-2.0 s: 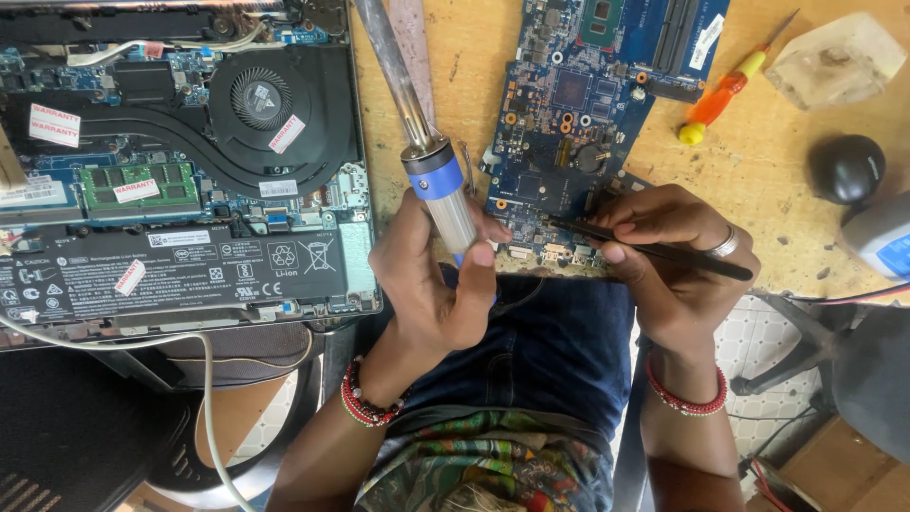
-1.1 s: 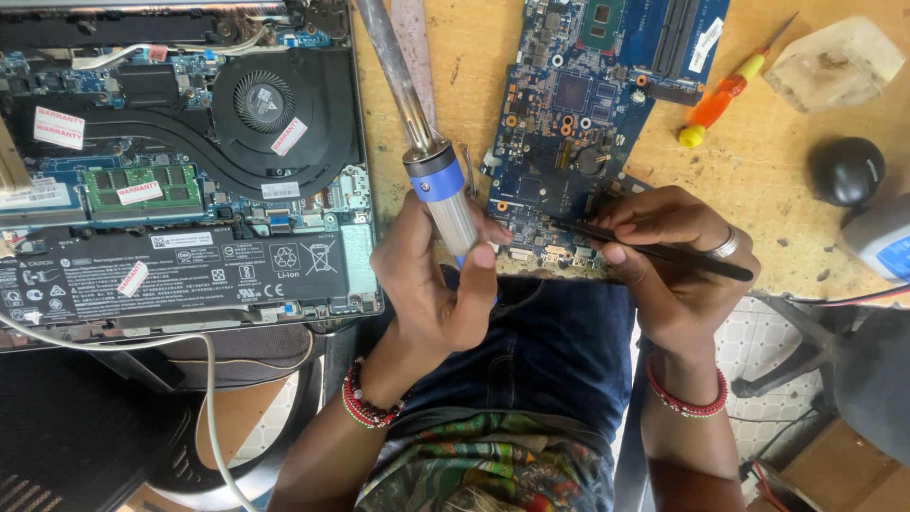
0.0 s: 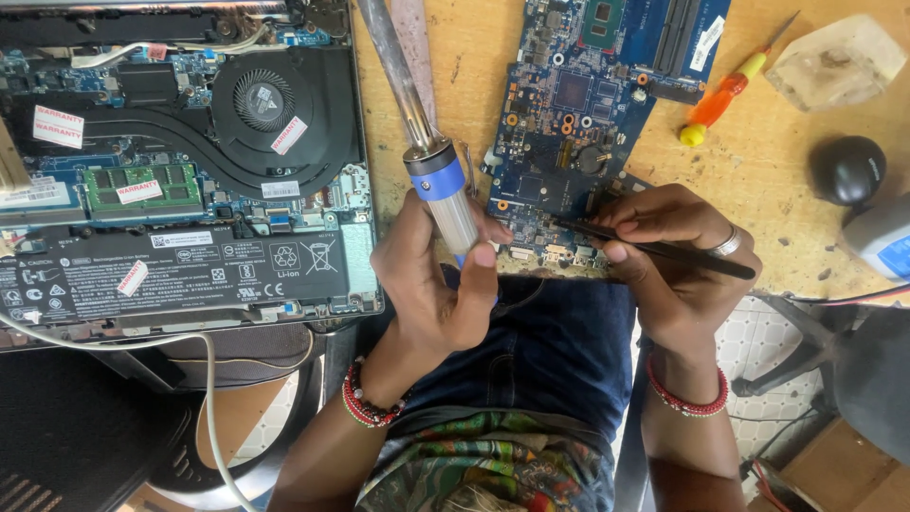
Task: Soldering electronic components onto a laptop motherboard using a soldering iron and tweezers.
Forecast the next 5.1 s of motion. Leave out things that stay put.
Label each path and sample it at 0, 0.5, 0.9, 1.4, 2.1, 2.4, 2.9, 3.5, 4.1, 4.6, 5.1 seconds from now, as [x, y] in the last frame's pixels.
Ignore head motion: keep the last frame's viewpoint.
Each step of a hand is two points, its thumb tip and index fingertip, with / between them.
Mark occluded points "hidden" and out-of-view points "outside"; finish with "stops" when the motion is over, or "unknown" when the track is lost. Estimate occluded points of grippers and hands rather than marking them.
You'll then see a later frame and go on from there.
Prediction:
blue and grey soldering iron: [431, 162] [432, 162] [432, 162] [432, 162] [432, 163] [432, 161] [438, 160] [504, 189] [683, 241] [812, 152] [781, 175]
black tweezers: [654, 246] [653, 245] [653, 246] [654, 246] [655, 247] [667, 260] [782, 249] [784, 167] stops
thin solder wire: hidden hidden hidden hidden hidden hidden hidden hidden hidden [513, 228] [510, 207]
left hand: [481, 242]/[486, 221] [482, 241]/[487, 224] [482, 240]/[487, 223] [483, 242]/[485, 220] [482, 241]/[486, 218] [480, 244]/[483, 204] [489, 259]/[478, 245] [541, 299]/[533, 274] [619, 405]/[669, 320] [494, 246]/[511, 203] [494, 208]/[495, 185]
right hand: [608, 242]/[630, 240] [608, 241]/[630, 240] [610, 242]/[628, 237] [610, 243]/[629, 238] [612, 241]/[631, 238] [617, 244]/[638, 241] [795, 208]/[842, 156] [656, 279]/[666, 291] [662, 326]/[698, 331] [784, 266]/[828, 249] [769, 238]/[825, 231]

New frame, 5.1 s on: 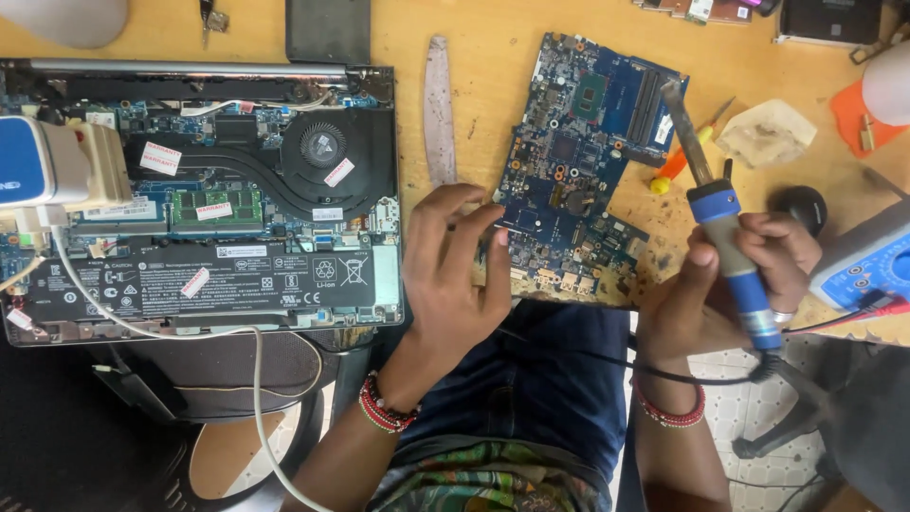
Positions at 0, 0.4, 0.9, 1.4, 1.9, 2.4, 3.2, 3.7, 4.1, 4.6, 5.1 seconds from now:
blue and grey soldering iron: [714, 203] [683, 252] [677, 251] [674, 254] stops
left hand: [499, 228]/[500, 211] [487, 232]/[492, 220] [480, 237]/[499, 234] [484, 233]/[501, 232] [484, 234]/[501, 234] [481, 233]/[503, 234] stops
right hand: [709, 249]/[751, 246] [721, 288]/[770, 269] [725, 268]/[753, 252] [724, 272]/[756, 255] [724, 278]/[757, 262] [719, 271]/[749, 256] [721, 271]/[749, 259] [725, 277]/[756, 264] stops

